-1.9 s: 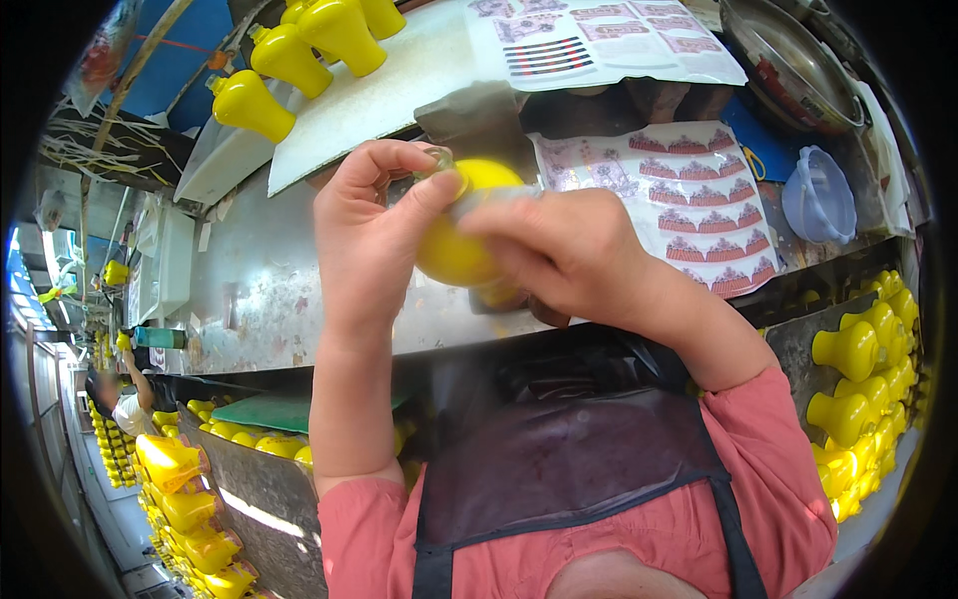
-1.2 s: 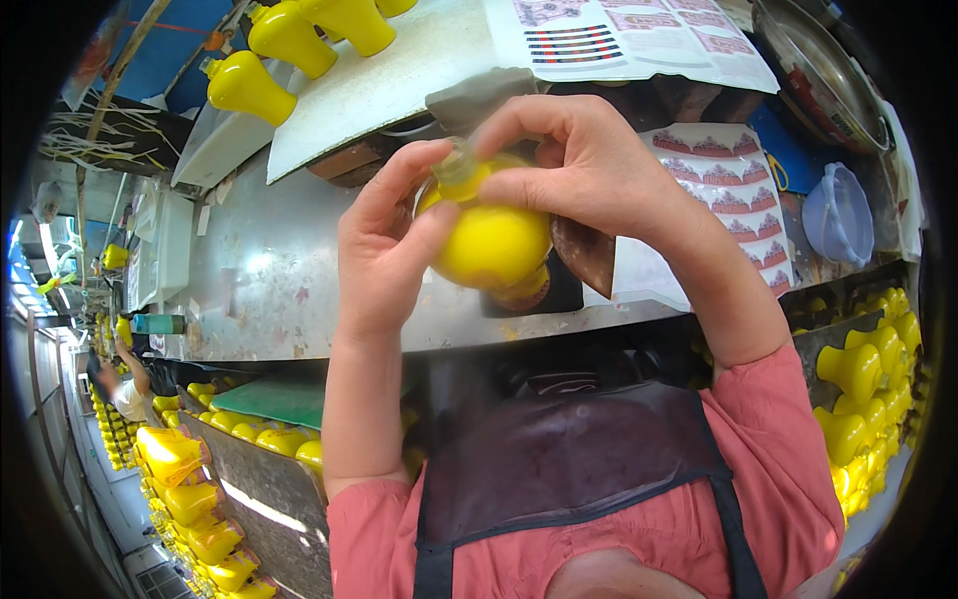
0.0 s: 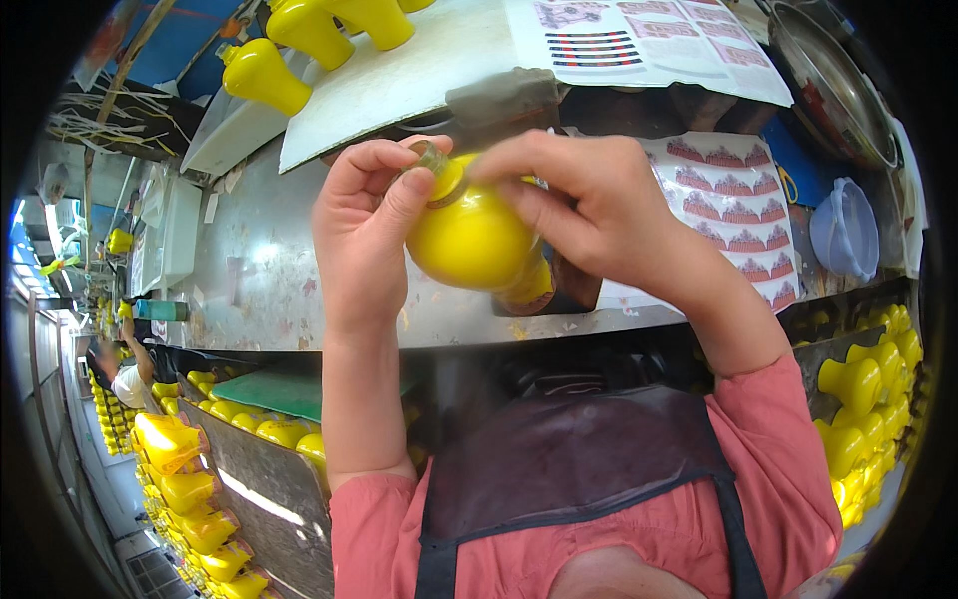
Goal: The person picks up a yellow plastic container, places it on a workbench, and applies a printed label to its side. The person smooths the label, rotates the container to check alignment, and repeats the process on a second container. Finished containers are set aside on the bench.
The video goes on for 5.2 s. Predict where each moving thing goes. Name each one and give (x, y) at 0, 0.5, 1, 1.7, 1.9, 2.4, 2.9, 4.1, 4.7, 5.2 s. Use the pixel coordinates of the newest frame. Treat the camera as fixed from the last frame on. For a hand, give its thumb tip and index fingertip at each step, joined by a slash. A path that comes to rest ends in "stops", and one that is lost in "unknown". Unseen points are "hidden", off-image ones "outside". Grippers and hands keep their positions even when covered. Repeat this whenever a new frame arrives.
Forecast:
yellow vase-shaped bottle: (473, 232) (484, 229) (476, 233) (456, 237) (448, 245) (467, 237) (259, 424) (179, 462) (172, 444) (172, 444)
brown flat scraper: (576, 282) (575, 247) (578, 302) (549, 227) (536, 225) (572, 241) (582, 192) (563, 211) (609, 226) (661, 281)
left hand: (424, 171)/(413, 158) (440, 185)/(431, 137) (434, 169)/(423, 140) (370, 181)/(367, 163) (350, 194)/(350, 176) (408, 202)/(397, 185) (194, 457)/(179, 464) (153, 451)/(152, 450) (111, 437)/(102, 443) (303, 4)/outside
right hand: (512, 189)/(483, 174) (477, 175)/(479, 152) (496, 191)/(467, 163) (444, 152)/(422, 149) (427, 167)/(409, 160) (470, 171)/(453, 159) (448, 116)/(435, 118) (481, 168)/(478, 167) (531, 169)/(523, 166) (589, 221)/(571, 214)

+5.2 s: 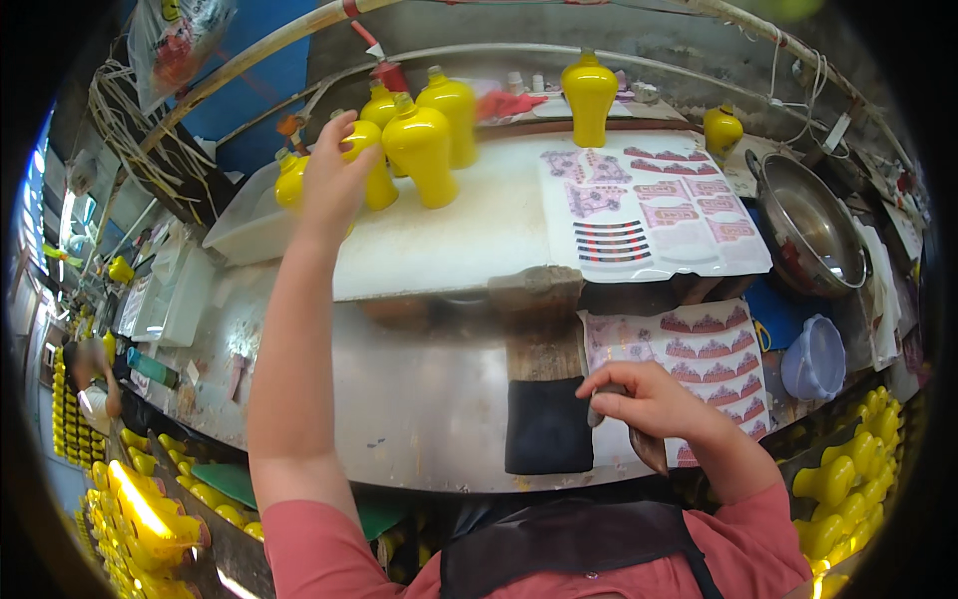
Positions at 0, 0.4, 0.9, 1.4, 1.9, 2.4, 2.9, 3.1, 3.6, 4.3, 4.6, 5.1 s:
yellow vase-shaped bottle: (421, 151) (424, 152) (473, 274) (538, 345) (538, 352) (522, 346) (521, 340) (520, 340) (533, 346) stops
brown flat scraper: (648, 446) (658, 453) (627, 442) (583, 440) (583, 452) (600, 480) hidden hidden hidden hidden (685, 479) (671, 471)
pink patterned decal strip: (729, 443) (729, 443) (729, 443) (729, 443) (729, 443) (729, 443) (729, 443) (727, 447) (727, 450) (737, 424) (700, 404) (672, 384)
left hand: (373, 146)/(353, 117) (413, 110)/(405, 96) (456, 178)/(441, 168) (532, 360)/(500, 317) (544, 372)/(493, 325) (527, 360)/(509, 327) (528, 393)/(489, 348) (531, 397)/(500, 353) (546, 413)/(501, 367) (699, 429)/(702, 419) (672, 380)/(678, 385) (649, 381)/(654, 369)
right hand: (595, 402)/(580, 394) (615, 404)/(603, 398) (593, 381)/(590, 348) (557, 378)/(576, 325) (564, 396)/(583, 339) (592, 429)/(593, 415) (707, 469)/(710, 453) (692, 471)/(704, 447) (690, 472)/(702, 453) (703, 435)/(711, 415) (707, 426)/(710, 404) (693, 410)/(648, 414)

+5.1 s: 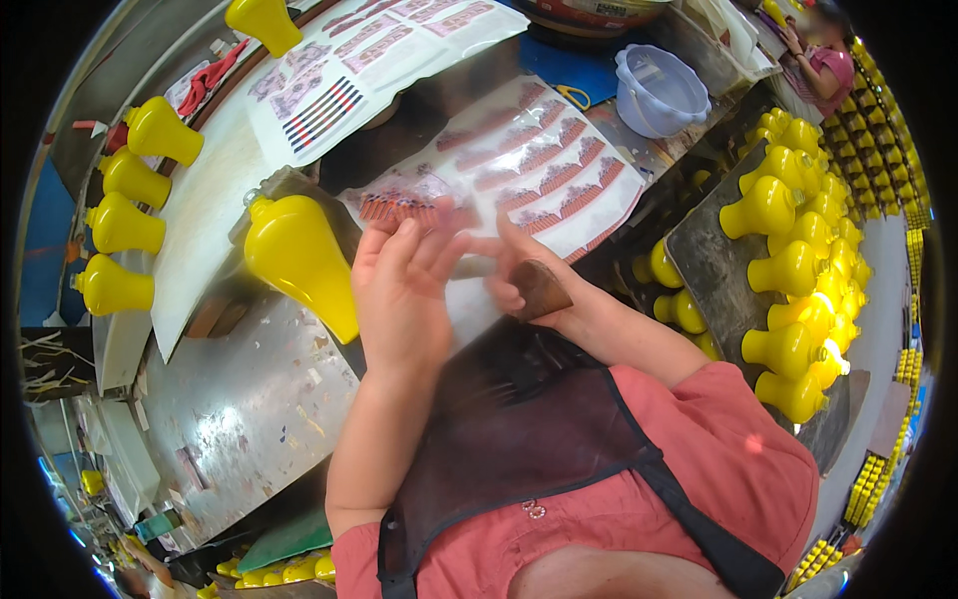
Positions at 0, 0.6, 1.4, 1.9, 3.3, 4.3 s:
brown flat scraper: (537, 289) (642, 93) (689, 114) (625, 183) (477, 342) (461, 302)
pink patterned decal strip: (407, 210) (578, 68) (641, 79) (566, 122) (371, 323) (368, 319)
left hand: (403, 220)/(406, 204) (391, 287)/(373, 248) (356, 332)/(310, 306) (363, 323)/(313, 299) (334, 356)/(322, 337) (346, 315)/(312, 293)
right hand: (512, 212)/(469, 246) (610, 37)/(605, 32) (652, 62)/(650, 61) (579, 125)/(581, 118) (414, 278)/(408, 263) (412, 251)/(414, 221)

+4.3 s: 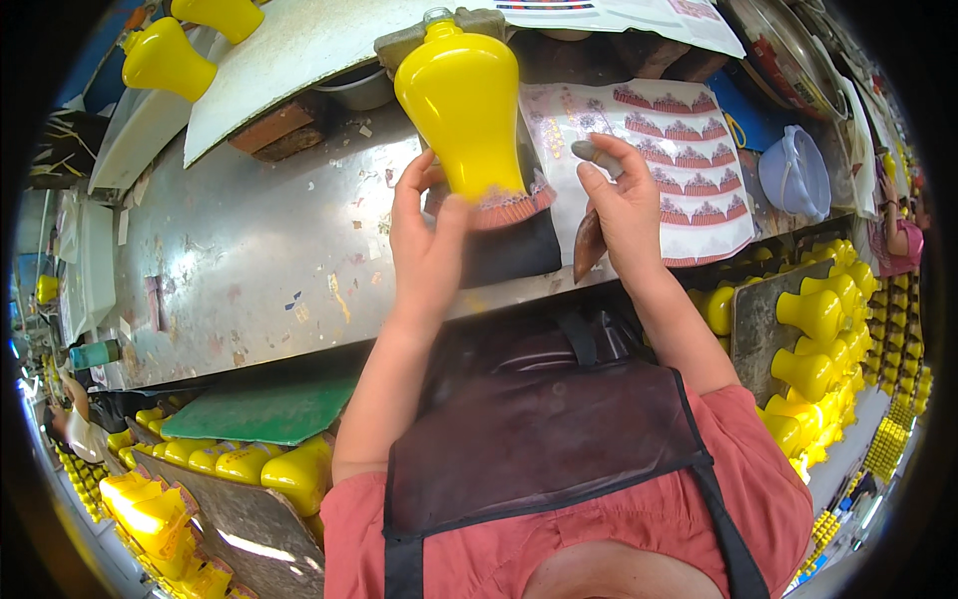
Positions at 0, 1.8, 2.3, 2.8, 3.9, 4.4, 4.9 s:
brown flat scraper: (588, 244) (560, 255) (564, 256) (562, 256) (558, 260) (559, 258) (505, 176)
left hand: (467, 195)/(431, 153) (471, 211)/(432, 168) (480, 210)/(435, 165) (474, 205)/(433, 161) (482, 195)/(432, 153) (484, 204)/(433, 150) (498, 221)/(433, 153)
right hand: (572, 170)/(578, 142) (509, 209)/(516, 142) (511, 202)/(518, 142) (513, 199)/(517, 139) (511, 199)/(516, 138) (515, 186)/(516, 135) (524, 184)/(514, 150)

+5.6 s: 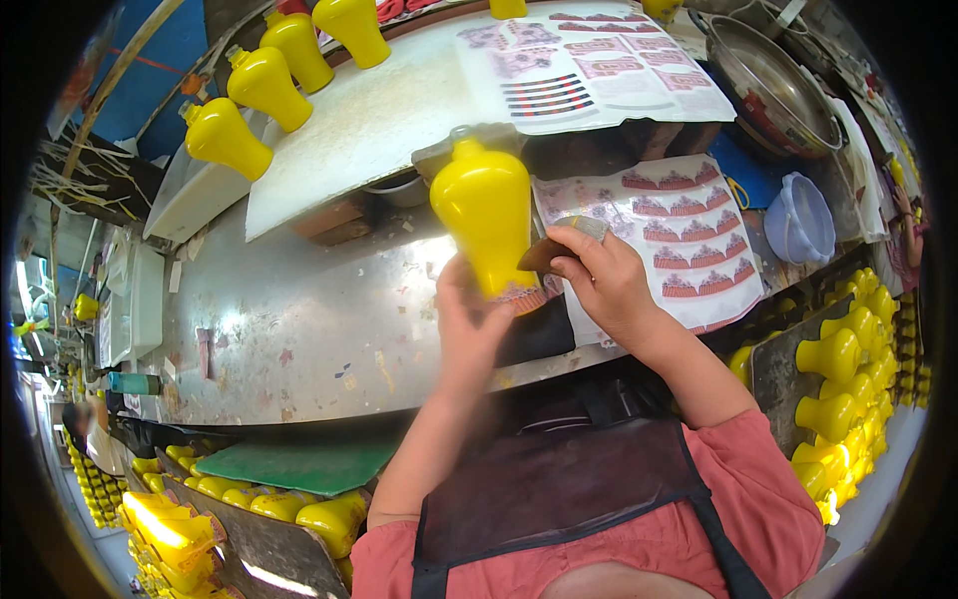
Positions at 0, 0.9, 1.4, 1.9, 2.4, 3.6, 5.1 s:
brown flat scraper: (542, 256) (566, 392) (560, 385) hidden hidden (547, 353) (592, 331)
left hand: (509, 305)/(463, 252) (524, 341)/(482, 292) (524, 337)/(477, 289) (528, 335)/(486, 288) (528, 337)/(488, 288) (521, 325)/(475, 277) (523, 301)/(462, 235)
right hand: (560, 262)/(555, 230) (554, 329)/(544, 276) (556, 329)/(556, 263) (546, 335)/(551, 267) (547, 337)/(542, 273) (516, 305)/(534, 208) (538, 287)/(550, 272)

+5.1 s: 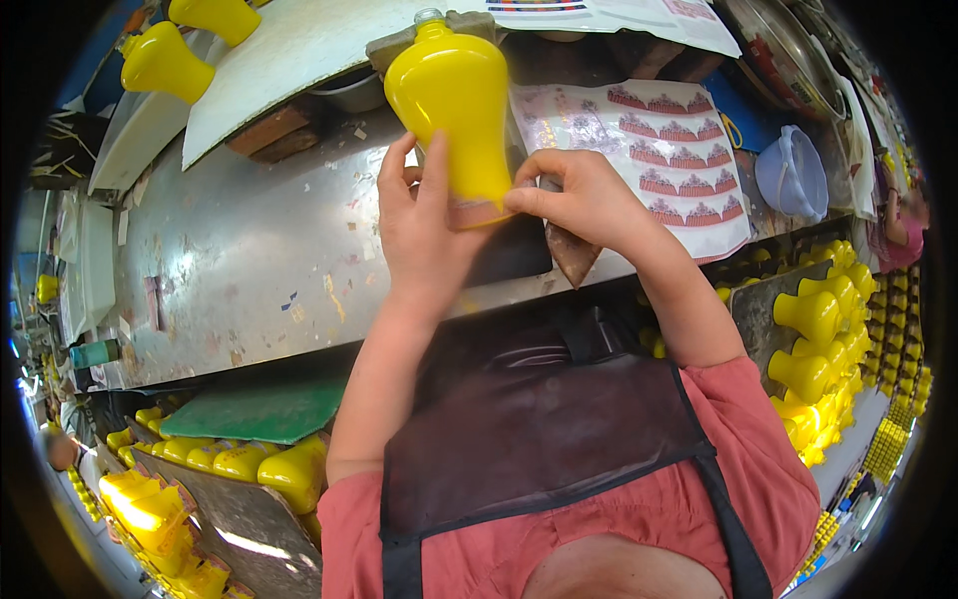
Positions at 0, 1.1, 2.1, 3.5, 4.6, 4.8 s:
brown flat scraper: (572, 252) (560, 263) (560, 274) (550, 266) (548, 268) (558, 266)
left hand: (492, 215)/(422, 135) (500, 217)/(455, 136) (481, 217)/(419, 141) (453, 192)/(425, 149) (464, 191)/(423, 154) (464, 191)/(418, 153)
right hand: (511, 198)/(524, 183) (502, 198)/(498, 157) (504, 201)/(503, 149) (496, 187)/(496, 147) (494, 192)/(488, 153) (513, 188)/(498, 157)

